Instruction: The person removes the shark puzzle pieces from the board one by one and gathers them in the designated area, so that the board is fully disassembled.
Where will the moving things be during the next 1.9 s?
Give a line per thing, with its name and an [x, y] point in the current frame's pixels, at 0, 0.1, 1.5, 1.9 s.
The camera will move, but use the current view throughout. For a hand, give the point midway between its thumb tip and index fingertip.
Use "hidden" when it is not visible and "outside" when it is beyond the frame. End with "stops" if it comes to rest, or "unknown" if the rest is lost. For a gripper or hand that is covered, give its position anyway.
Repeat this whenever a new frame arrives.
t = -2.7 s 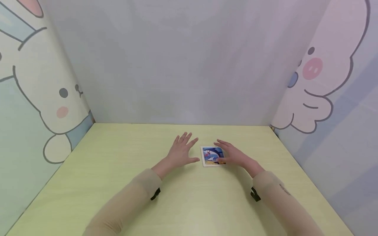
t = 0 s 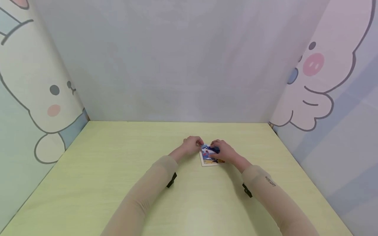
blue and white corner puzzle piece: [204, 148] [204, 148] [178, 138] [167, 143]
left hand: [203, 148] [203, 148] [174, 137] [163, 142]

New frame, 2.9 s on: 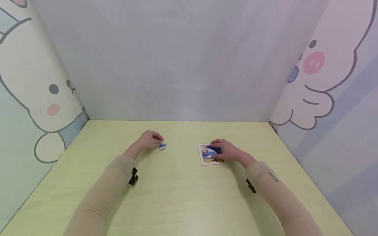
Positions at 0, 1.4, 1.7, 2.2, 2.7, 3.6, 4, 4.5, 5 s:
left hand: [161, 142] [202, 147] [205, 150] [205, 151] [205, 151] [206, 149] [207, 148] [209, 147] [207, 144]

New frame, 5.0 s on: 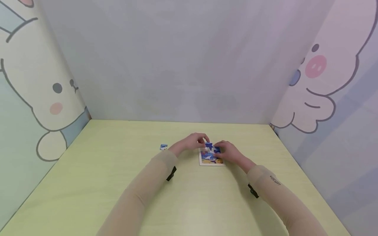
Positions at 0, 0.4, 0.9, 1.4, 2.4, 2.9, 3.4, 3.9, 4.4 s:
dark blue edge puzzle piece: [209, 146] [202, 145] [187, 144] [178, 147] stops
left hand: [208, 145] [201, 145] [185, 144] [175, 146] [169, 147] [172, 145] [192, 141] [208, 145] [214, 152]

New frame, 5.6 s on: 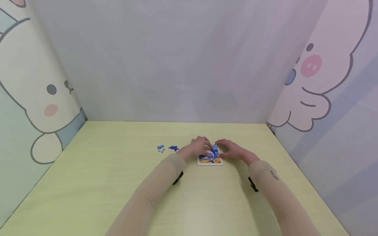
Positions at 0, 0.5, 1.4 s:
left hand: [212, 154] [213, 149] [211, 146]

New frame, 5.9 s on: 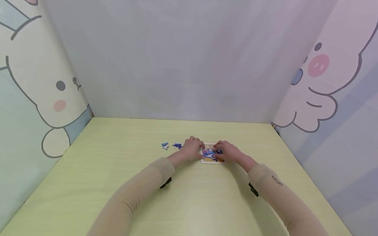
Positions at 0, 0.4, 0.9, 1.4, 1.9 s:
blue and red puzzle piece: [206, 153] [206, 153] [206, 151] [202, 148] [194, 147]
left hand: [205, 155] [205, 151] [205, 149] [202, 147] [193, 147]

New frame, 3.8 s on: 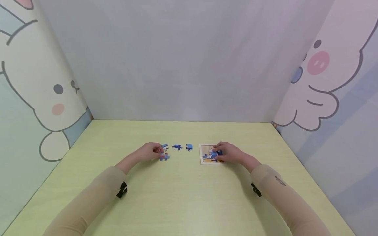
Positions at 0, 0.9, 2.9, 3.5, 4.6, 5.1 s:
left hand: [161, 156] [182, 147] [213, 156] [213, 155] [212, 154] [213, 151]

